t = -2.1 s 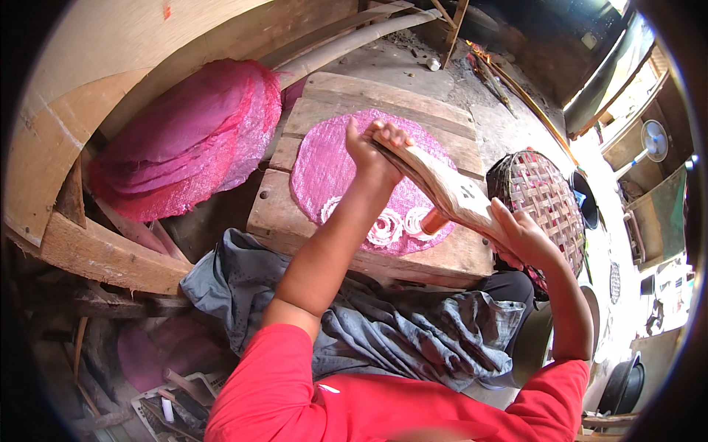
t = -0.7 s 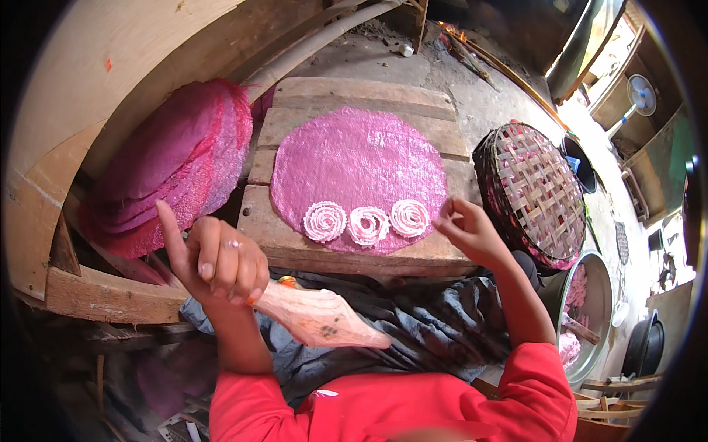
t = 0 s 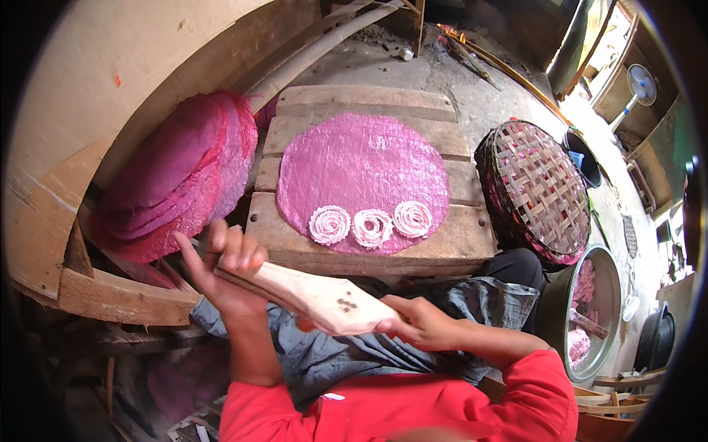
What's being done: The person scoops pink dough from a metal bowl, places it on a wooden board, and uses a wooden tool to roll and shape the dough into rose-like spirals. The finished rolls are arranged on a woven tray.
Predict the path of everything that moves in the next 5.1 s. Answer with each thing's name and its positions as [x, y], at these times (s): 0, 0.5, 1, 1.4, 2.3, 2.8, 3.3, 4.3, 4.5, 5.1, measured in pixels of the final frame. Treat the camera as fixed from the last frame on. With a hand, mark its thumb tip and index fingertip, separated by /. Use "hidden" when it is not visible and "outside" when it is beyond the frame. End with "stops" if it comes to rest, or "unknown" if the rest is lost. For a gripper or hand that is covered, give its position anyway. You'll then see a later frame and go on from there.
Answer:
wooden press handle with orange metal barrel: [306, 322] [323, 358] [392, 252] [287, 157] [262, 62] [275, 54] [269, 61] [205, 96] [203, 99] [221, 95]
wooden press handle with white plunger: [330, 303] [356, 329] [361, 320] [535, 157] [303, 119] [302, 118] [297, 124] [270, 136] [267, 137] [282, 136]
long flat dough spatula: [587, 324] [587, 324] [587, 324] [587, 324] [587, 324] [587, 324] [587, 324] [581, 300] [579, 299] [589, 302]
left hand: [172, 242]/[217, 238] [401, 336]/[414, 321] [409, 303]/[409, 298] [332, 169]/[337, 171] [303, 67]/[295, 53] [307, 60]/[303, 51] [289, 70]/[293, 65] [228, 96]/[234, 95] [226, 96]/[232, 96] [248, 93]/[250, 86]
right hand: [380, 324]/[376, 316] [406, 303]/[420, 299] [344, 339]/[306, 268] [599, 72]/[581, 61] [507, 321]/[527, 295] [553, 323]/[569, 305] [558, 317]/[559, 319] [575, 308]/[574, 307] [573, 305]/[572, 304] [585, 304]/[586, 300]

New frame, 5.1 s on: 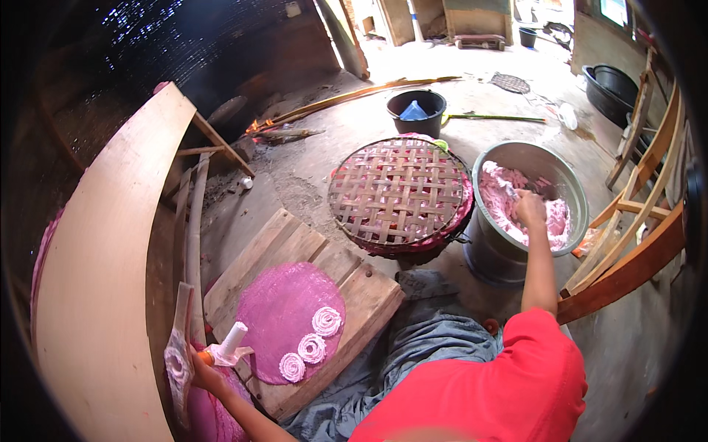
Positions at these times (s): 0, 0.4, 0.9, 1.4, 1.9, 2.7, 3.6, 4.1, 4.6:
wooden press handle with orange metal barrel: [178, 360] [231, 343] [258, 366] [234, 384] [254, 376] [234, 364] [228, 365] [224, 394] [247, 377]
wooden press handle with white plunger: [226, 350] [264, 352] [226, 410] outside [239, 431] [227, 427] [254, 423] [269, 420] [331, 393]
long flat dough spatula: [518, 196] [401, 204] [264, 322] [239, 392] [248, 384] [228, 356] [244, 353] [447, 154] hidden
scoop of pink dough: [501, 193] [359, 203] [261, 336] [230, 368] [244, 363] [230, 353] [224, 356] [223, 387] hidden
left hand: [188, 348]/[184, 341] [238, 331]/[227, 325] [268, 346]/[244, 355] [242, 370]/[228, 382] [263, 362]/[239, 370] [236, 348]/[228, 351] [233, 352]/[221, 355] [241, 382]/[222, 379] [255, 383]/[254, 378]
right hand: [519, 197]/[518, 192] [450, 200]/[437, 196] [302, 270]/[287, 272] [296, 324]/[260, 338] [287, 344]/[260, 354] [263, 330]/[241, 330] [305, 338]/[286, 335] [479, 182]/[470, 167] [390, 276]/[377, 284]

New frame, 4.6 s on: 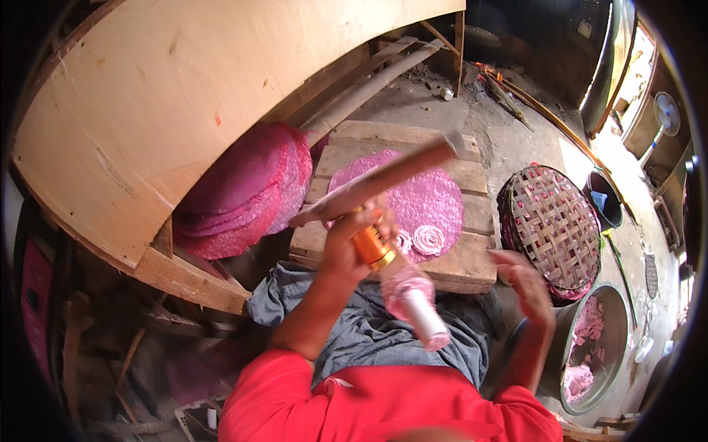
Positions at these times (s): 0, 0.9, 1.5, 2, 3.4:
wooden press handle with orange metal barrel: [363, 204] [388, 324] [441, 319] [503, 283] [543, 227]
wooden press handle with white plunger: [409, 296] [420, 306] [488, 294] [530, 273] [558, 263]
left hand: [364, 216]/[364, 211] [413, 343]/[417, 327] [408, 320]/[414, 304] [289, 338]/[278, 323] [246, 441]/[239, 432]
right hand: [522, 271]/[501, 264] [425, 346]/[434, 281] [476, 307]/[423, 312] [501, 297]/[451, 289] [556, 281]/[507, 249]

